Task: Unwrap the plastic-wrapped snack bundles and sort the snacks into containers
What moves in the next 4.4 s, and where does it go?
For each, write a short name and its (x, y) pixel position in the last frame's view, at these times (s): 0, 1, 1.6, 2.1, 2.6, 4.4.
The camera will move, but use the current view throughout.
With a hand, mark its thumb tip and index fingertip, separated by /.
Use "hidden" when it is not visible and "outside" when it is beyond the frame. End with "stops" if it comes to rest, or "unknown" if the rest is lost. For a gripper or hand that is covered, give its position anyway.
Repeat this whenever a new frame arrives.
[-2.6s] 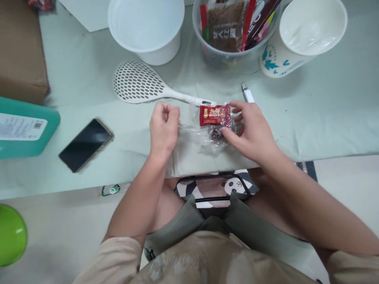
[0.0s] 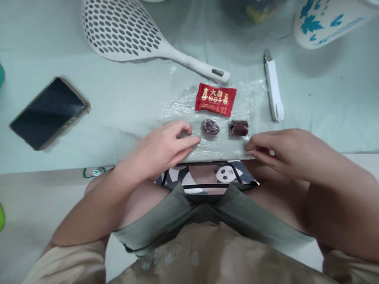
clear plastic wrap: (210, 118) (200, 133) (208, 132) stops
dark brown wrapped candy: (210, 127) (210, 127) (210, 127) (210, 128) (211, 110) hidden
dark brown wrapped candy: (239, 128) (239, 135) (243, 129) (265, 121) (247, 120) hidden
left hand: (190, 147)/(198, 144) (183, 118)/(177, 85) (200, 133)/(202, 115) (207, 135)/(213, 120) (222, 116)/(210, 105) (199, 84)/(197, 104)
right hand: (253, 151)/(256, 158) (231, 139)/(228, 111) (240, 133)/(238, 128) (263, 111)/(266, 108) (248, 110)/(236, 112) unknown

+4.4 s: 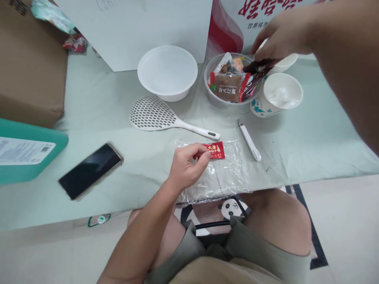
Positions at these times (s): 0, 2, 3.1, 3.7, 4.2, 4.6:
clear plastic wrap: (214, 170) (214, 170) (214, 170) (205, 165) (197, 160) (213, 151)
red snack packet with gold lettering: (214, 151) hidden (241, 63) stops
left hand: (207, 153)/(207, 162) (200, 174)/(203, 152) (189, 146)/(195, 139) (184, 136)/(181, 138) (161, 125)/(164, 132) (191, 144)/(193, 144)

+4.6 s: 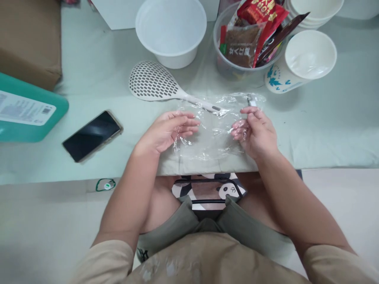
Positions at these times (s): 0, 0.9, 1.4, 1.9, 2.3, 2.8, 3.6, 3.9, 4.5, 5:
clear plastic wrap: (213, 126) (224, 124) (277, 132) (265, 139) (235, 125) (222, 135) (228, 121) (229, 121) (224, 117) (224, 121)
left hand: (190, 115)/(193, 116) (191, 113)/(188, 109) (219, 120)/(218, 129) (239, 128)/(234, 134) (213, 120)/(215, 119) (184, 110)/(194, 120) (191, 114)/(194, 106) (197, 95)/(188, 111) (203, 123)/(194, 100) (203, 120)/(195, 111)
right hand: (244, 111)/(240, 112) (249, 112)/(241, 103) (286, 107)/(263, 92) (296, 112)/(276, 99) (257, 127)/(246, 122) (255, 136)/(244, 140) (252, 121)/(265, 102) (251, 122)/(259, 107) (244, 123)/(249, 112) (239, 123)/(243, 118)

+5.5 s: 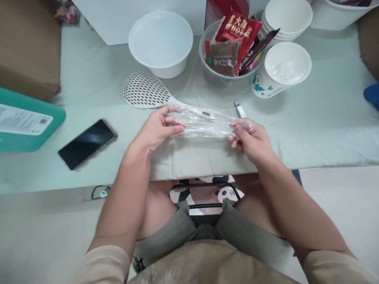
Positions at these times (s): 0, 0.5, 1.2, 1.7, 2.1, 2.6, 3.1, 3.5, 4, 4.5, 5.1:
clear plastic wrap: (206, 124) (210, 128) (208, 124) (207, 122) (204, 127) (213, 128) (208, 137) (224, 129) (220, 139) (219, 133) (219, 131)
left hand: (186, 131)/(180, 113) (185, 126)/(188, 113) (187, 124)/(183, 114) (186, 125)/(186, 117) (187, 121)/(184, 122) (195, 130)/(189, 128) (204, 125)/(197, 124) (214, 139)/(218, 141) (220, 138)/(223, 137) (221, 143)/(224, 130) (222, 134)/(224, 139)
right hand: (231, 123)/(230, 128) (235, 124)/(237, 126) (228, 129)/(234, 125) (233, 127)/(229, 117) (223, 133)/(225, 141) (250, 127)/(227, 132) (219, 145)/(222, 158) (227, 129)/(215, 135) (223, 139)/(220, 154) (220, 134)/(217, 148) (217, 135)/(214, 124)

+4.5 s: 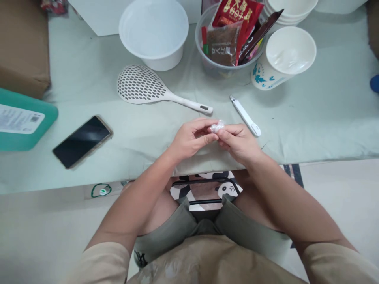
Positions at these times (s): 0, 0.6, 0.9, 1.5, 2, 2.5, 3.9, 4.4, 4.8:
clear plastic wrap: (217, 127) (217, 126) (216, 129) (219, 126) (264, 87) hidden hidden hidden hidden
red snack packet with gold lettering: (238, 12) (238, 12) (238, 12) (238, 12) (238, 12) (238, 12) (214, 41) outside outside
clear plastic bowl of snacks: (230, 39) (230, 39) (230, 39) (230, 39) (230, 39) (230, 39) (224, 43) outside (369, 77)
left hand: (220, 138)/(222, 125) (221, 128)/(223, 134) (220, 126)/(215, 126) (222, 129)/(220, 124) (213, 123)/(215, 117) (209, 119)/(204, 122) (201, 80)/(192, 61) (368, 137)/(332, 75) (357, 97)/(341, 71)
right hand: (218, 129)/(215, 143) (215, 129)/(212, 118) (217, 124)/(213, 123) (218, 123)/(217, 119) (259, 89)/(260, 88) (275, 58)/(271, 62) (244, 73)/(250, 87) outside outside

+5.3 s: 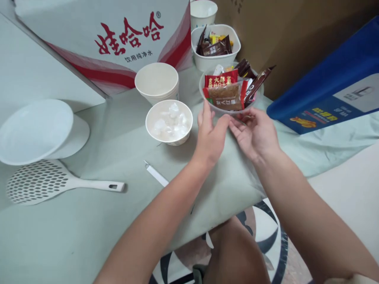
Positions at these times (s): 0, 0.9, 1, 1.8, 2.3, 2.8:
red snack packet with gold lettering: (221, 80) (211, 49) (208, 55) stops
clear plastic bowl of snacks: (231, 92) (223, 63) stops
white slotted spoon: (52, 181) (52, 181) (52, 181) (52, 181) (52, 181) (87, 178)
left hand: (226, 116)/(212, 100) (128, 207)/(153, 151) (93, 220)/(133, 159) outside outside outside
right hand: (247, 105)/(246, 115) (238, 75)/(224, 81) (234, 78)/(221, 86) outside outside (89, 208)/(105, 199)

